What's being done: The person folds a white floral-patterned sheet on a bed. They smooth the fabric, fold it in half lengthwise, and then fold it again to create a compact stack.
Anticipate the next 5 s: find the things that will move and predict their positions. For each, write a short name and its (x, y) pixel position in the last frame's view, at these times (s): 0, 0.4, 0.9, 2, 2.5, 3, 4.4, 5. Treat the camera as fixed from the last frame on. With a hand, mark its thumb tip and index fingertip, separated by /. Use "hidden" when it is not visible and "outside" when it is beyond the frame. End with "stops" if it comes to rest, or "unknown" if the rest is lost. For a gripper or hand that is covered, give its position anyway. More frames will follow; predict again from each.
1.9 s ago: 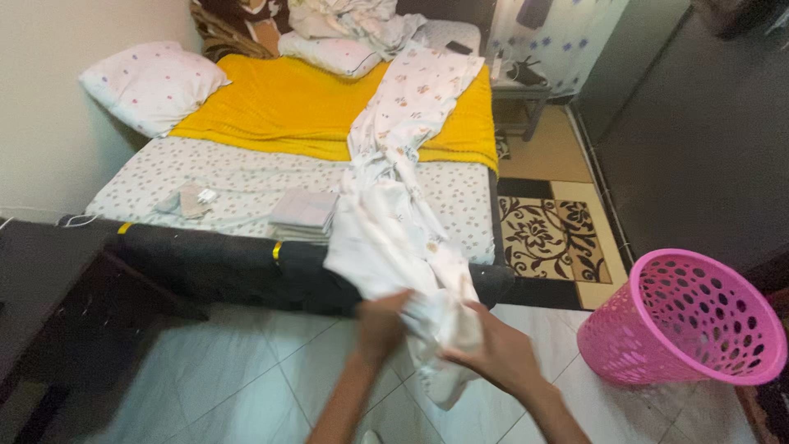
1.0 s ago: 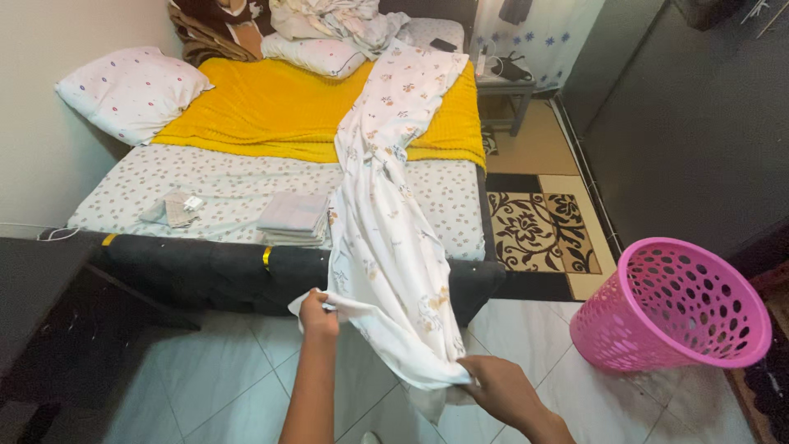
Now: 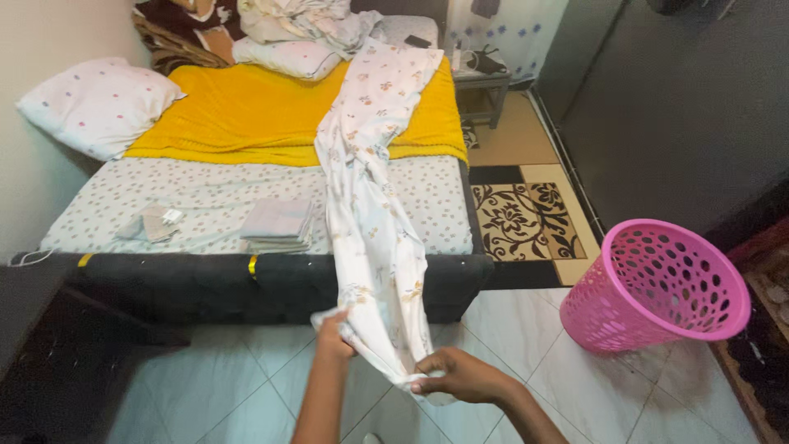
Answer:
white floral-patterned sheet: (370, 207) (367, 216) (363, 213) (359, 211) (359, 212) (352, 213) (353, 201) (360, 206)
left hand: (350, 306)/(357, 305) (301, 297)/(296, 298) (379, 340)/(386, 344) (401, 362)/(397, 359) (318, 337)/(321, 328) (299, 286)/(297, 296) (417, 297)/(410, 294) (455, 299)/(444, 302)
right hand: (412, 387)/(421, 392) (405, 386)/(414, 380) (381, 353)/(389, 365) (400, 339)/(406, 358) (387, 385)/(401, 400) (405, 373)/(401, 339) (440, 296)/(440, 302) (483, 296)/(468, 303)

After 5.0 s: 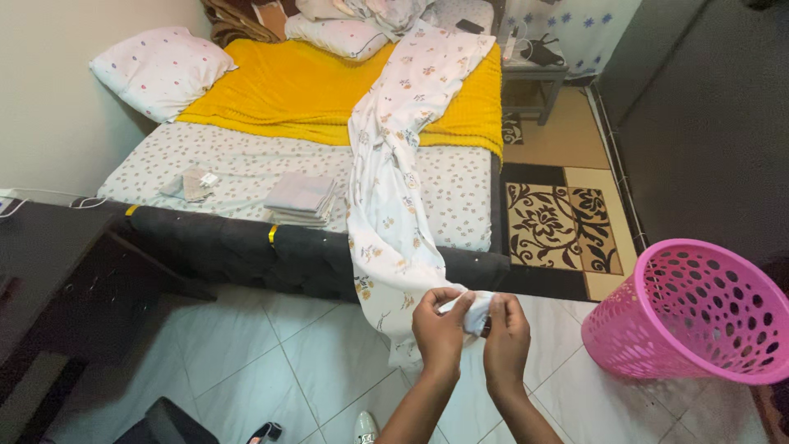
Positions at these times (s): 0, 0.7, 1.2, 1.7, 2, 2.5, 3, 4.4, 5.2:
white floral-patterned sheet: (386, 195) (403, 200) (389, 218) (370, 227) (364, 244) (334, 279) (332, 268) (407, 282) (415, 275)
left hand: (471, 295)/(460, 297) (535, 304)/(544, 313) (472, 356)/(485, 354) (445, 380)/(444, 348) (405, 393)/(401, 365) outside/(392, 435) outside/(355, 428) outside outside
right hand: (501, 296)/(485, 302) (556, 322)/(528, 316) (500, 362)/(498, 375) (475, 395)/(468, 390) (454, 411)/(451, 409) (405, 433)/(422, 441) outside outside outside

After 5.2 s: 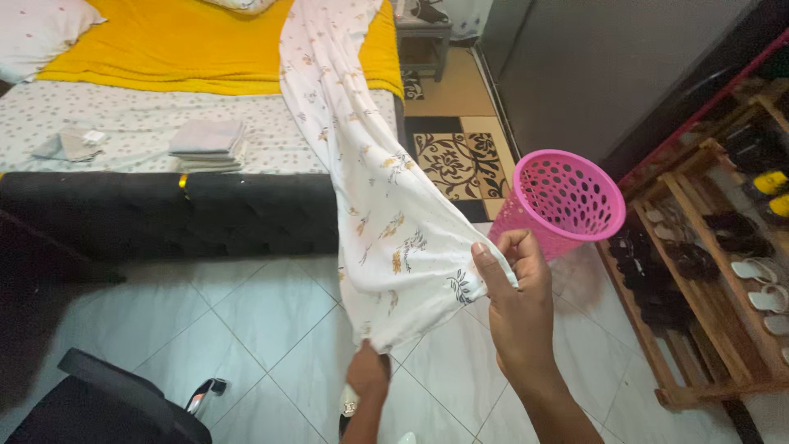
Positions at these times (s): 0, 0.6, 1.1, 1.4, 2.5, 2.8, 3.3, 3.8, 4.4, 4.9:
white floral-patterned sheet: (370, 166) (355, 166) (349, 172) (347, 175) (356, 171) (347, 173) (318, 202) (278, 184) (303, 149) (314, 157)
left hand: (371, 352)/(367, 350) (383, 287)/(383, 274) (356, 300)/(357, 289) (275, 313)/(273, 322) (277, 288)/(305, 270) (198, 290)/(218, 272) (93, 382)/(92, 395) (215, 317)/(225, 307) (236, 288)/(235, 275) (280, 260)/(280, 254)
right hand: (479, 248)/(490, 260) (393, 311)/(399, 274) (404, 302)/(399, 291) (434, 283)/(429, 272) (466, 297)/(457, 286) (486, 295)/(491, 266) (550, 243)/(554, 238) (225, 329)/(223, 312) (252, 304)/(242, 296) (326, 286)/(336, 276)

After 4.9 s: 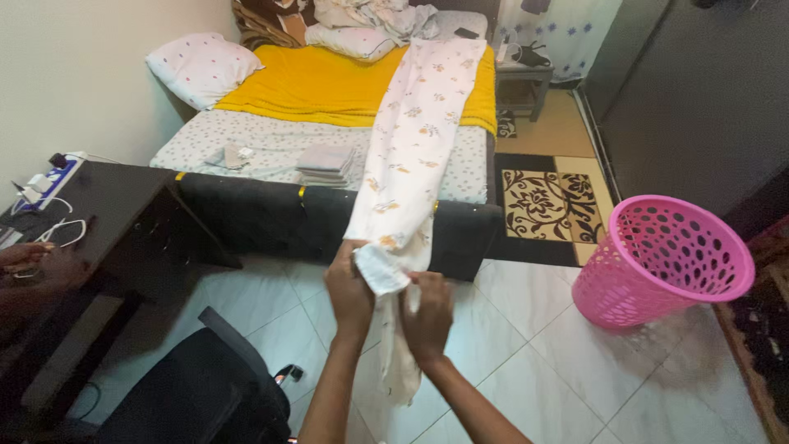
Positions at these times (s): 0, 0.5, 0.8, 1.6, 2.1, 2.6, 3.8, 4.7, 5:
white floral-patterned sheet: (407, 173) (394, 193) (394, 195) (374, 201) (379, 207) (378, 207) (399, 225) (406, 226) (404, 144)
left hand: (370, 253)/(370, 248) (389, 279)/(395, 258) (364, 275)/(336, 251) (365, 297)/(369, 284) (369, 295)/(368, 279) (295, 302)/(299, 281) (271, 372)/(267, 360) (298, 408)/(294, 406) (349, 296)/(351, 291)
right hand: (403, 286)/(412, 278) (371, 314)/(400, 283) (439, 271)/(431, 282) (371, 311)/(395, 292) (398, 300)/(412, 295) (531, 394)/(534, 387) (527, 376)/(519, 356) (514, 425)/(508, 412) (489, 318)/(487, 314)

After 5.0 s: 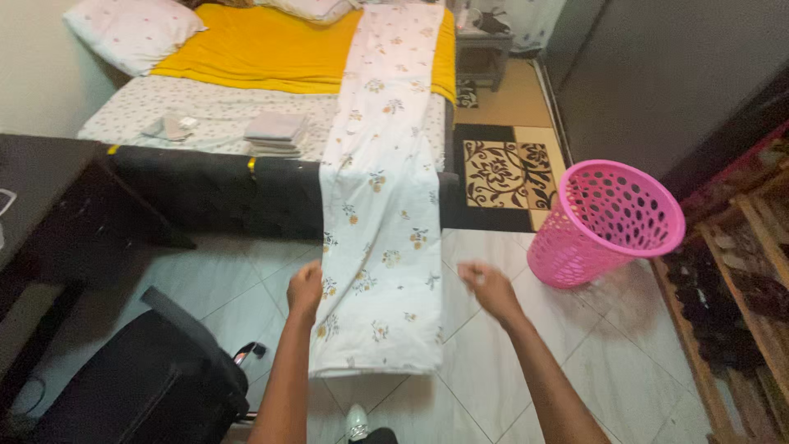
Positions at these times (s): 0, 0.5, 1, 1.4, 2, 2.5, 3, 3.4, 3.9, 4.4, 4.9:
white floral-patterned sheet: (382, 166) (382, 166) (382, 166) (382, 166) (382, 166) (382, 166) (349, 80) (346, 82) stops
left hand: (321, 265)/(323, 260) (368, 126)/(384, 115) (380, 69)/(388, 64) (348, 104)/(346, 108) (306, 160)/(300, 168) (310, 150)/(296, 142) (331, 150)/(324, 141) (328, 147)/(320, 144) (314, 160)/(304, 163) (329, 152)/(323, 149) (330, 148)/(326, 149)
right hand: (462, 274)/(460, 271) (488, 126)/(472, 117) (492, 64)/(480, 56) (459, 46)/(449, 44) (364, 47)/(354, 53) (320, 102)/(307, 99) (332, 105)/(319, 99) (337, 112)/(324, 115) (337, 112)/(334, 115) (341, 119)/(329, 121) (346, 131)/(341, 128)

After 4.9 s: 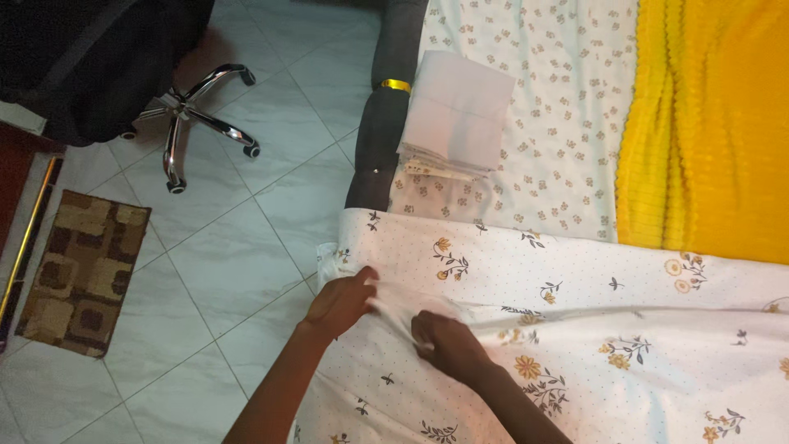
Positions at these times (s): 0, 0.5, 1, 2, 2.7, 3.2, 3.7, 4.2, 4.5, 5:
white floral-patterned sheet: (561, 348) (556, 346) (558, 347) (557, 342) (560, 339) (564, 338) (570, 333) (578, 332) (584, 325) (586, 323)
left hand: (371, 307)/(372, 299) (376, 298)/(364, 282) (389, 290)/(383, 287) (384, 300)/(381, 283) (393, 265)/(389, 265) (376, 285)/(365, 271) (356, 276)/(345, 274) (348, 291)/(335, 275) (352, 247)/(345, 256) (350, 258)/(343, 249)
right hand: (418, 347)/(423, 337) (425, 303)/(433, 294) (431, 290)/(430, 283) (392, 300)/(396, 287) (436, 282)/(448, 285) (451, 292)/(473, 299) (471, 282)/(487, 287) (479, 286)/(490, 278) (475, 266)/(488, 273) (478, 264)/(486, 259)

